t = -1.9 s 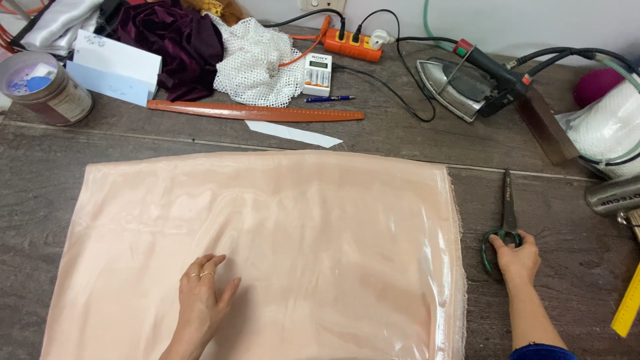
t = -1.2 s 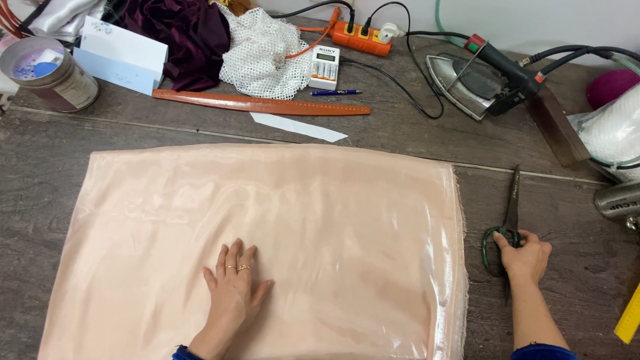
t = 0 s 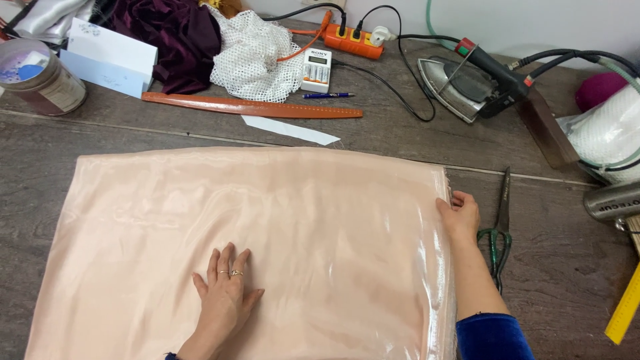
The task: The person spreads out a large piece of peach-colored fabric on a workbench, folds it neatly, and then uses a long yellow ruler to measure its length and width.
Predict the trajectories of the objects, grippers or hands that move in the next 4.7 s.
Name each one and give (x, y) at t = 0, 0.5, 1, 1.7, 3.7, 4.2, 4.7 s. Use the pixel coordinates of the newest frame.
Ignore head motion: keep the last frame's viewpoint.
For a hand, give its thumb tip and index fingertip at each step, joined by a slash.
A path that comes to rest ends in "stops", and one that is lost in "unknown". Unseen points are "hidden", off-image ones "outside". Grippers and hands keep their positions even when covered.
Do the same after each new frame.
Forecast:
peach satin fabric: (250, 256) (253, 260) (267, 257) (283, 263) (115, 333) (274, 249) (266, 214)
left hand: (257, 291)/(245, 253) (259, 291)/(246, 252) (67, 227)/(37, 229) (165, 192)/(163, 194) unknown
right hand: (438, 200)/(455, 195) (427, 201)/(447, 200) (422, 202)/(435, 206) (382, 192)/(394, 192) (559, 258)/(559, 257) (593, 239)/(582, 235) (531, 248)/(533, 248)

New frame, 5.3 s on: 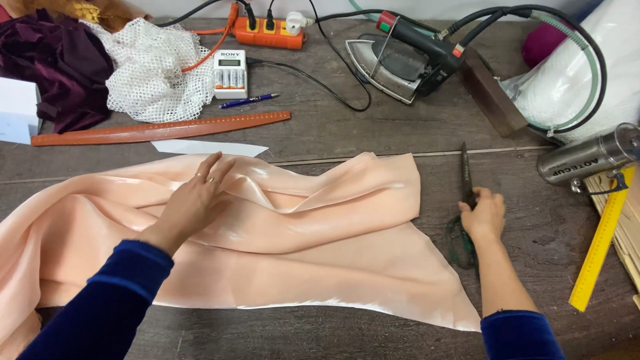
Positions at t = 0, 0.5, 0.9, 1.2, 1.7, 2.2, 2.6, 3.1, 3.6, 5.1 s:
peach satin fabric: (235, 240) (264, 206) (238, 216) (234, 235) (222, 251) (223, 245) (224, 245) (221, 250) (217, 259) (223, 243)
left hand: (224, 204)/(233, 160) (178, 109)/(168, 93) (236, 319)/(242, 273) (182, 331)/(203, 313) (227, 350)/(224, 311) outside/(273, 322) (197, 349)/(216, 324) outside/(225, 333) (251, 352)/(243, 306) (228, 321)/(247, 297)
right hand: (462, 204)/(477, 192) (419, 131)/(422, 128) (393, 214)/(399, 209) (404, 252)/(402, 253) (418, 275)/(418, 274) (427, 303)/(418, 302) (421, 297)/(417, 291) (420, 304)/(413, 303) outside/(327, 322) (415, 305)/(418, 297)

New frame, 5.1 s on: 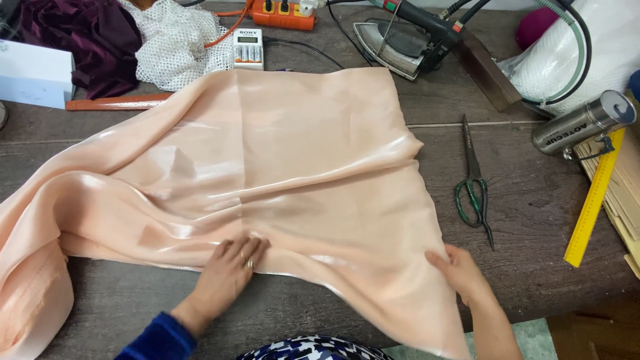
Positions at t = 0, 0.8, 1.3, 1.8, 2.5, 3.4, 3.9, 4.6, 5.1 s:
peach satin fabric: (245, 195) (243, 197) (247, 194) (246, 207) (258, 201) (254, 193) (257, 190) (341, 200) (341, 200)
long yellow ruler: (594, 195) (594, 195) (594, 195) (594, 195) (594, 195) (594, 195) (594, 195) (614, 183) (617, 210)
left hand: (250, 266)/(267, 245) (273, 289)/(281, 262) (226, 239)/(247, 235) (222, 286)/(222, 290) (267, 256)/(264, 229) (266, 244)/(266, 222) (266, 245)/(266, 222) (272, 248)/(275, 224) (393, 260)/(394, 236)
right hand: (422, 253)/(424, 249) (428, 244)/(425, 245) (447, 226)/(441, 225) (436, 232)/(430, 240) (435, 216)/(426, 232) (428, 203)/(425, 221) (427, 200)/(424, 221) (574, 233)/(603, 228) (540, 286)/(554, 283)

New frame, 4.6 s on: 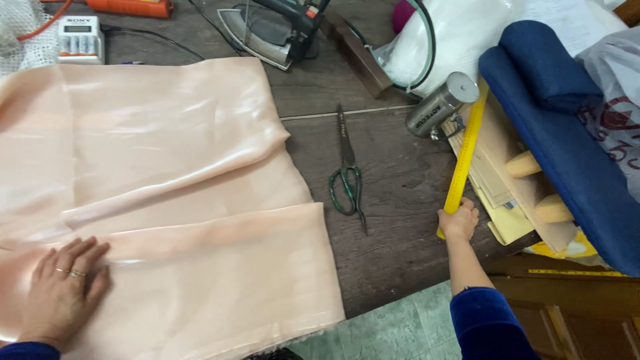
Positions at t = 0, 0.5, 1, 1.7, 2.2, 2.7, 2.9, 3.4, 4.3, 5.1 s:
long yellow ruler: (464, 160) (456, 188) (382, 187) outside (202, 323) (301, 181) (315, 182) outside outside outside
left hand: (105, 273)/(103, 244) (228, 268)/(228, 243) (341, 270)/(348, 234) (265, 292)/(270, 300) (187, 236)/(174, 231) (247, 253)/(247, 221) (219, 225)/(230, 224) (328, 348)/(286, 328) (343, 325)/(302, 308) (320, 311)/(289, 298)
right hand: (439, 210)/(462, 201) (403, 266)/(414, 260) (327, 286)/(315, 269) (270, 210)/(259, 224) (230, 319)/(203, 308) (292, 176)/(296, 158) (324, 185)/(283, 170) (237, 194)/(251, 214) (277, 210)/(292, 221) (281, 266)/(295, 272)

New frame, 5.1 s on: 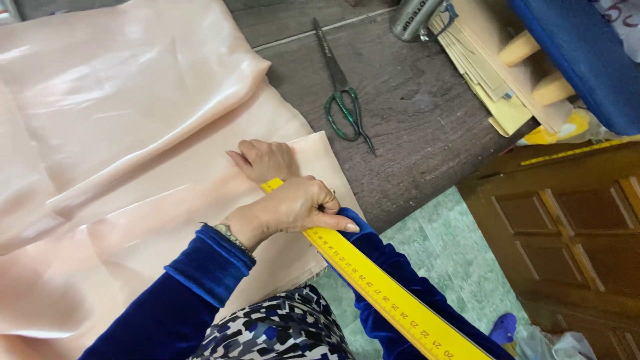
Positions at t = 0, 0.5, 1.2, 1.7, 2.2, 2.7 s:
long yellow ruler: (385, 290) (383, 284) (409, 103) (110, 136) (352, 76) (378, 91)
left hand: (352, 233)/(318, 230) (349, 231)/(321, 229) (249, 213)/(238, 231) (221, 233)/(213, 227) (214, 248)/(219, 247) (176, 275)/(179, 275)
right hand: (296, 208)/(311, 212) (239, 153)/(259, 160) (234, 156)/(250, 162) (197, 217)/(192, 214) (380, 133)/(377, 142) (409, 128)/(411, 138)

